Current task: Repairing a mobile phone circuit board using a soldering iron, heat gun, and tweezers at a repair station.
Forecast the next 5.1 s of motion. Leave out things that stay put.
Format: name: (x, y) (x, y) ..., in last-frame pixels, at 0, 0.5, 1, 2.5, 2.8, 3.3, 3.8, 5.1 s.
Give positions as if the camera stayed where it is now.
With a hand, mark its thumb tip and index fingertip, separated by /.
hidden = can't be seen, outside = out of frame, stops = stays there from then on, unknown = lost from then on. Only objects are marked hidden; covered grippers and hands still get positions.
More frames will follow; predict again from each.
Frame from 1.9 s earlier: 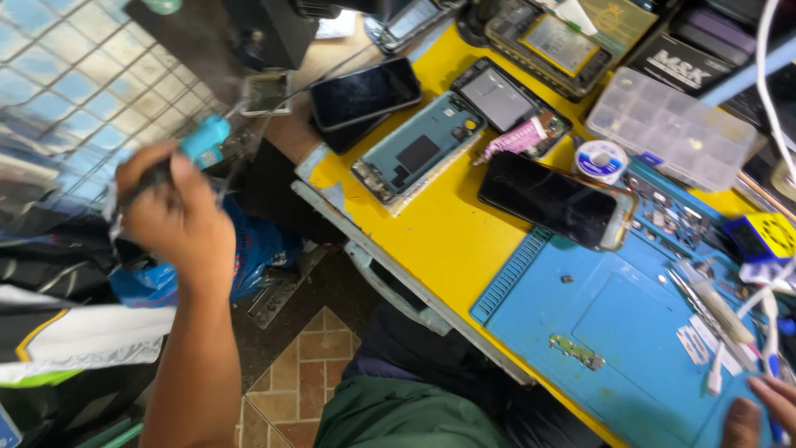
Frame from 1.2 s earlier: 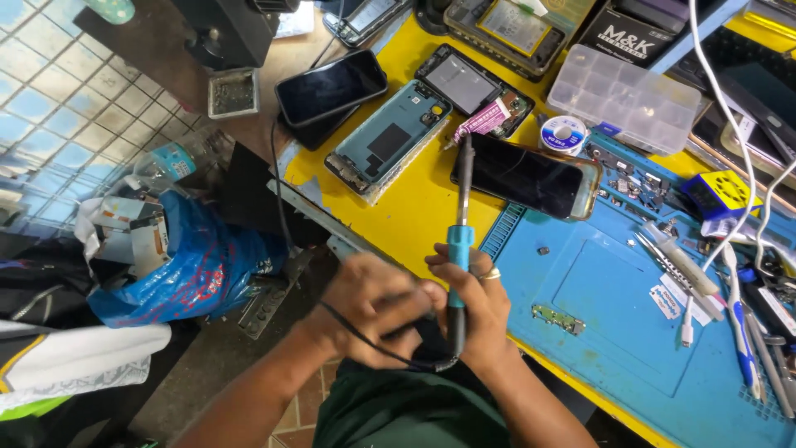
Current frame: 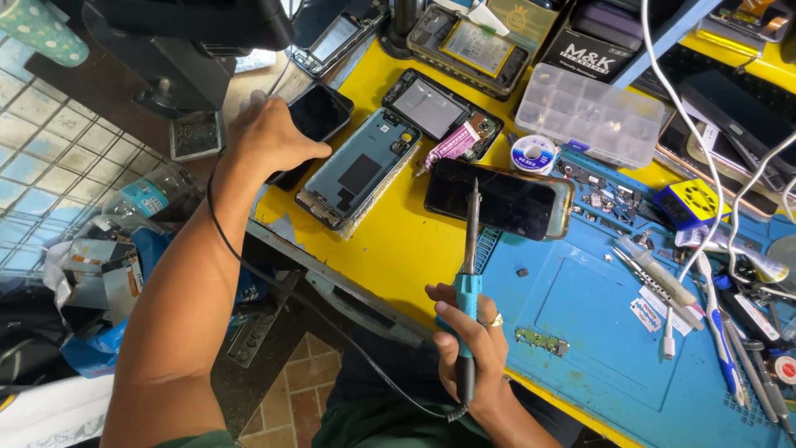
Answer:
blue-handled soldering iron: (468, 284) (487, 287) (587, 325) (603, 421) (573, 407) (567, 410) (566, 410) (564, 418)
stack of black smartphones: (311, 122) (363, 70) (599, 110) hidden hidden hidden hidden hidden
small green circuit board: (542, 341) (542, 341) (542, 341) (540, 312) (531, 307) (524, 304) stops
left hand: (328, 149)/(283, 118) (377, 120)/(336, 65) (565, 149)/(564, 101) (518, 310)/(524, 307) (513, 307)/(518, 303) (510, 306)/(512, 300) stops
right hand: (438, 340)/(435, 310) (457, 342)/(454, 312) (557, 371)/(562, 336) (609, 440)/(593, 422) (580, 423)/(565, 409) (565, 419)/(557, 409) (561, 419)/(554, 409) (561, 431)/(552, 420)

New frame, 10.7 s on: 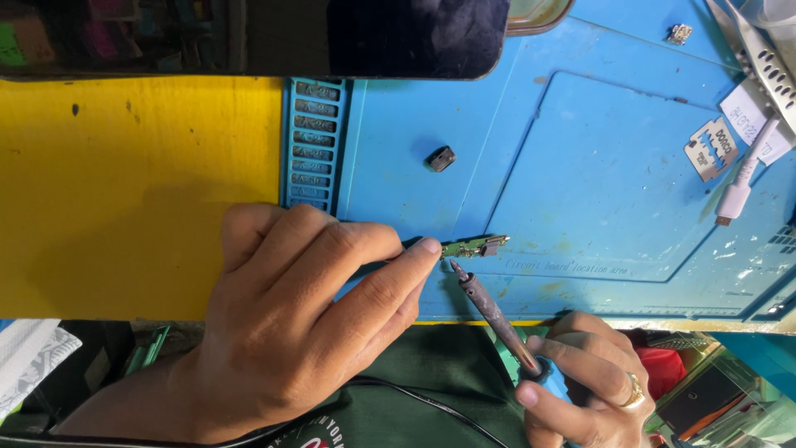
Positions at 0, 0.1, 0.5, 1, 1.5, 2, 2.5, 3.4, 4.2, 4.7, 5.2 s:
right hand: (535, 391)/(521, 386) (535, 393)/(521, 386) (536, 398)/(520, 385) (533, 396)/(520, 385) (532, 395)/(522, 388) (533, 399)/(520, 384) (536, 398)/(528, 385) (540, 394)/(526, 381) (539, 395)/(527, 381) (543, 406)/(531, 391) (534, 413)/(521, 385)

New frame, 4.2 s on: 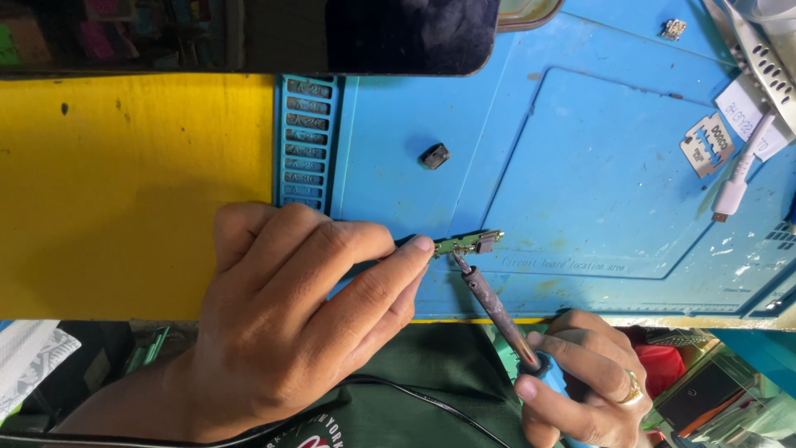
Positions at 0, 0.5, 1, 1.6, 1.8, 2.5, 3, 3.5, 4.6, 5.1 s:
blue-handled soldering iron: (539, 365) (543, 374) (532, 370) (536, 368) (536, 368) (540, 368) (571, 385) outside hidden hidden
left hand: (416, 242)/(418, 246) (411, 248)/(420, 253) (405, 246)/(421, 254) (408, 248)/(421, 255) (408, 246)/(422, 254) (413, 246)/(421, 251) (412, 344)/(388, 320) (238, 419)/outside (150, 319)/(154, 308) outside
right hand: (536, 394)/(523, 380) (539, 405)/(527, 390) (531, 412)/(517, 384) (535, 404)/(520, 383) (536, 406)/(521, 382) (541, 414)/(525, 379) (561, 380)/(563, 395) outside unknown

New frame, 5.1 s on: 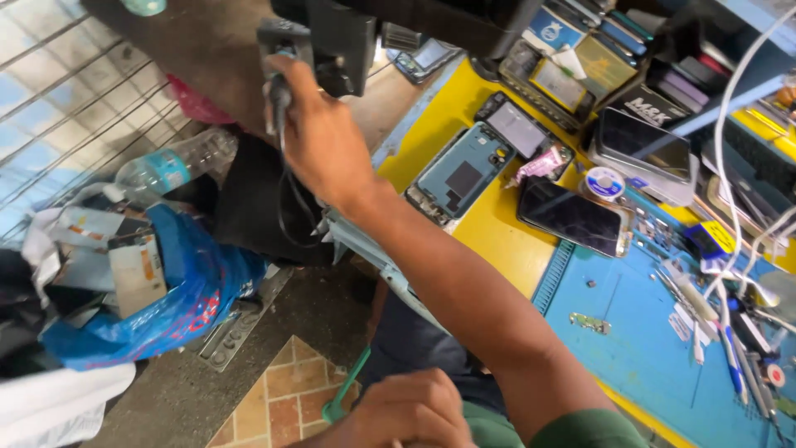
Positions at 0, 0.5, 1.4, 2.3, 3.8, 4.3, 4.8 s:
stack of black smartphones: (644, 144) (644, 144) (679, 146) (597, 92) hidden hidden hidden
clear plastic compartment box: (641, 172) (641, 172) (641, 172) (641, 172) (673, 188) (693, 406) (686, 413)
left hand: (410, 392)/(402, 409) outside/(544, 438) (660, 167)/(689, 121) (583, 115)/(632, 62) (671, 224)/(670, 181) (672, 417)/(741, 373) (662, 435)/(719, 378)
right hand: (284, 105)/(268, 61) (298, 130)/(278, 67) (705, 266)/(703, 250) (704, 283)/(707, 268) (730, 284)/(727, 275) (703, 431)/(643, 439) outside

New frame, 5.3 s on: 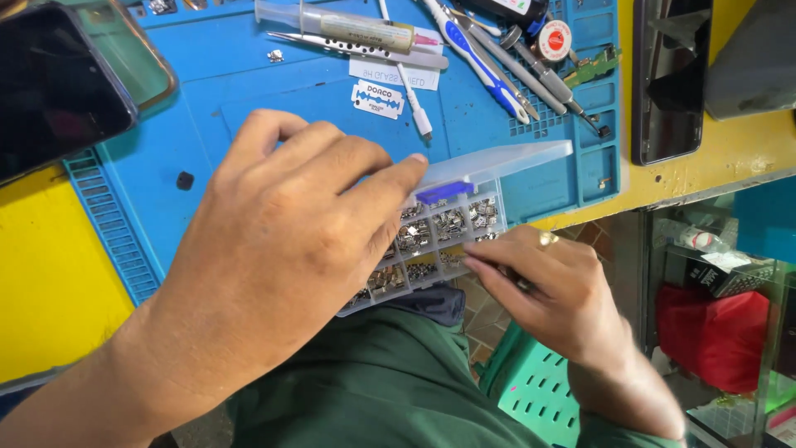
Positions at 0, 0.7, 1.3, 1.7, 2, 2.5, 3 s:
clear plastic compartment box: (417, 243) (394, 242) (395, 248) (397, 248) (393, 253) (398, 244) (390, 248)
left hand: (401, 187)/(419, 164) (374, 176)/(403, 151) (376, 180)/(404, 150) (386, 181)/(408, 150) (384, 183)/(408, 153) (428, 325)/(413, 262) (416, 263)/(412, 259)
right hand: (469, 266)/(468, 251) (435, 242)/(425, 248) (418, 247)/(401, 245) (421, 245)/(395, 241) (409, 254)/(408, 249) (544, 322)/(544, 309) (561, 171)/(571, 167)

